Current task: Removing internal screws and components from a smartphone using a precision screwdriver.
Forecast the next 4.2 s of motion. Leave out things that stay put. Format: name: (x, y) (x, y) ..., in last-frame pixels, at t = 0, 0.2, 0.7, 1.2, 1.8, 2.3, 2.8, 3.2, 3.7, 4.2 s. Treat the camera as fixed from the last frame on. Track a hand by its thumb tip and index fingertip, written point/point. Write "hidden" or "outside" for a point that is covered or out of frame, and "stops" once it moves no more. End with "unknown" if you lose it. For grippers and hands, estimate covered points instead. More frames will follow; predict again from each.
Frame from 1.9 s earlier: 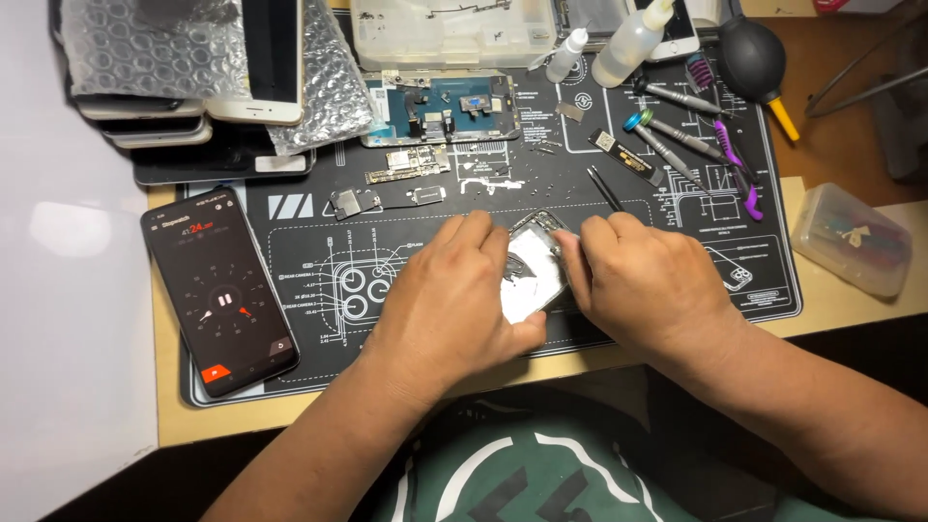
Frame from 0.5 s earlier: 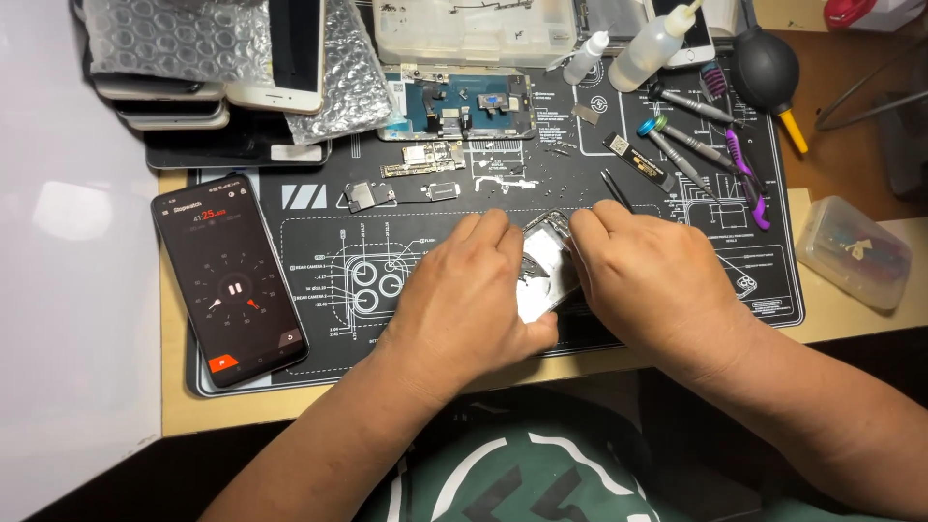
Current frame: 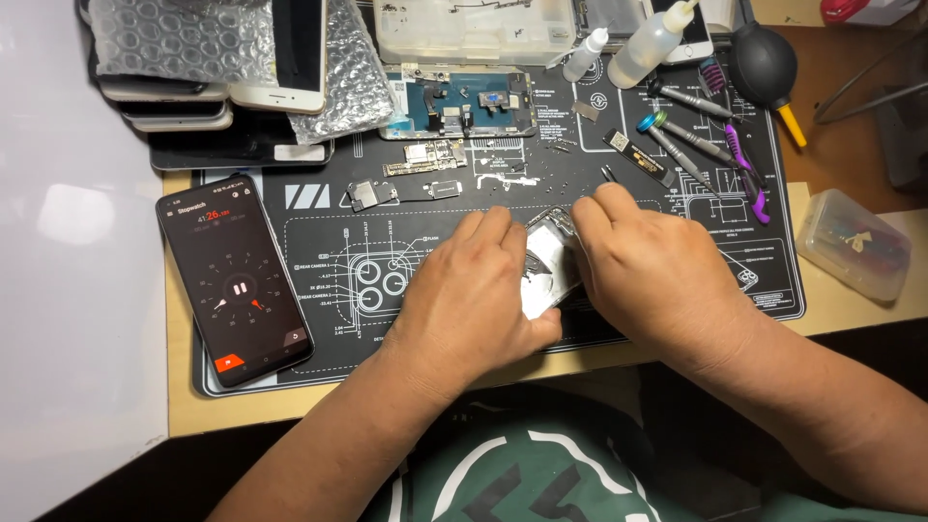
opened smartphone chassis: (545, 268) (546, 268) (545, 267) (549, 260) (546, 279) stops
red-capped precision screwdriver: hidden hidden hidden (611, 228) (698, 192) (714, 203) stops
black tweezers: (610, 177) (610, 177) (610, 177) (610, 177) (610, 177) (648, 213) (689, 179) (645, 204) (640, 191) (639, 189)
left hand: (549, 315)/(513, 265) (550, 313)/(515, 265) (553, 310)/(515, 261) (558, 305)/(513, 264) (546, 329)/(527, 245) (542, 335)/(535, 245) (516, 337)/(527, 231) (509, 338)/(531, 246) stops
right hand: (603, 240)/(607, 242) (581, 236)/(614, 251) (582, 235)/(613, 249) (619, 235)/(645, 243) (694, 192)/(695, 181) (658, 213)/(660, 206) (680, 195)/(679, 148) (640, 211)/(631, 196) (609, 214)/(605, 200) (608, 210)/(607, 202)

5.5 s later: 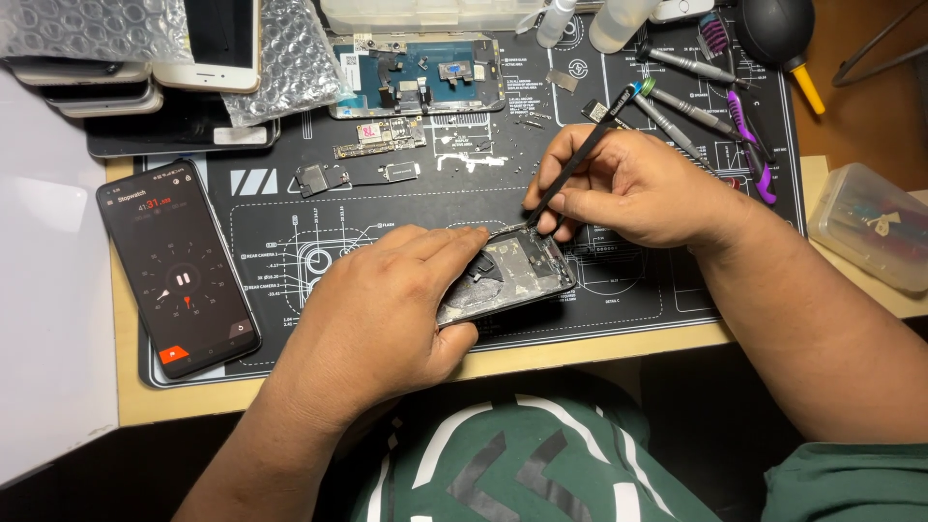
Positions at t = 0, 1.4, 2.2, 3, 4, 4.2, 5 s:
black tweezers: (583, 154) (560, 151) (563, 147) (571, 156) (572, 147) stops
right hand: (552, 197)/(548, 188) (539, 192)/(532, 187) (542, 183)/(534, 188) (549, 203)/(526, 197) (523, 192)/(531, 206) (524, 188)/(531, 205) (524, 176)/(533, 195)

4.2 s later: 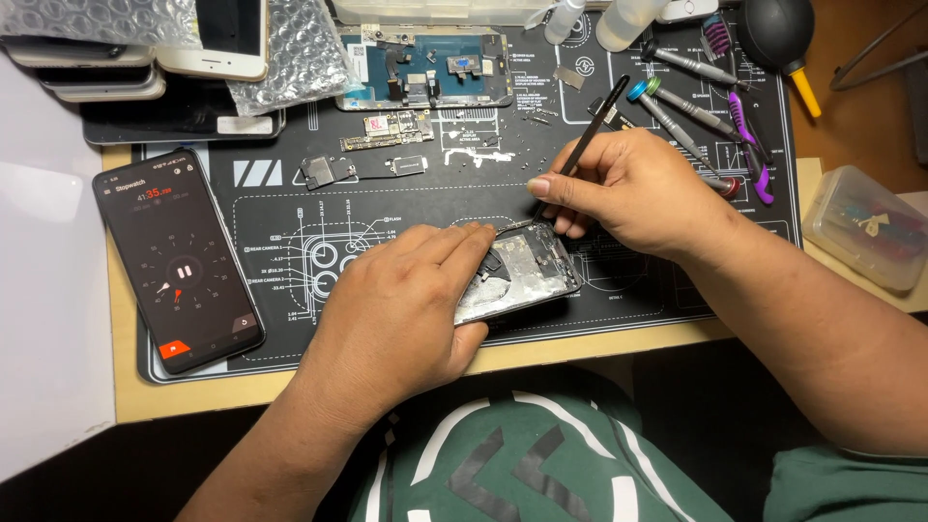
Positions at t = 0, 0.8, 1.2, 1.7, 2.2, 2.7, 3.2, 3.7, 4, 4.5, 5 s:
black tweezers: (584, 144) (581, 140) (585, 140) (663, 122) (675, 164) (601, 150) stops
left hand: (469, 326)/(486, 231) (470, 330)/(488, 230) (472, 329)/(489, 232) (473, 331)/(489, 228) (516, 325)/(497, 224) stops
right hand: (532, 184)/(538, 201) (532, 172)/(539, 192) (534, 169)/(541, 191) (593, 158)/(603, 177) (672, 187)/(671, 154) (622, 209)/(616, 189) (561, 212)/(566, 222) (560, 215)/(570, 238) (561, 221)/(578, 226) (555, 218)/(578, 228) (560, 221)/(566, 232)

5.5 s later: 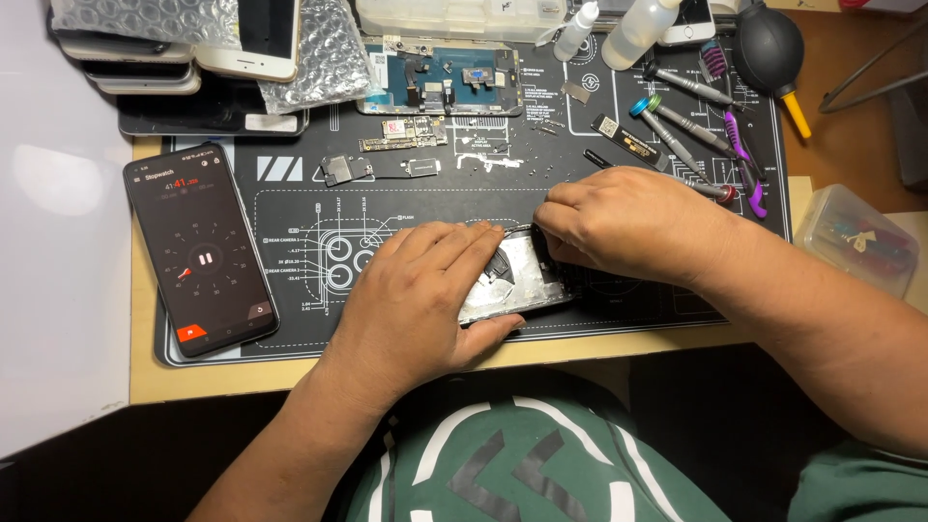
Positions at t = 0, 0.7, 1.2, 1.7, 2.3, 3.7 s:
right hand: (554, 245)/(569, 229) (568, 225)/(558, 206) (552, 230)/(571, 223) (553, 233)/(574, 233) (554, 244)/(571, 230) (558, 251)/(566, 233)

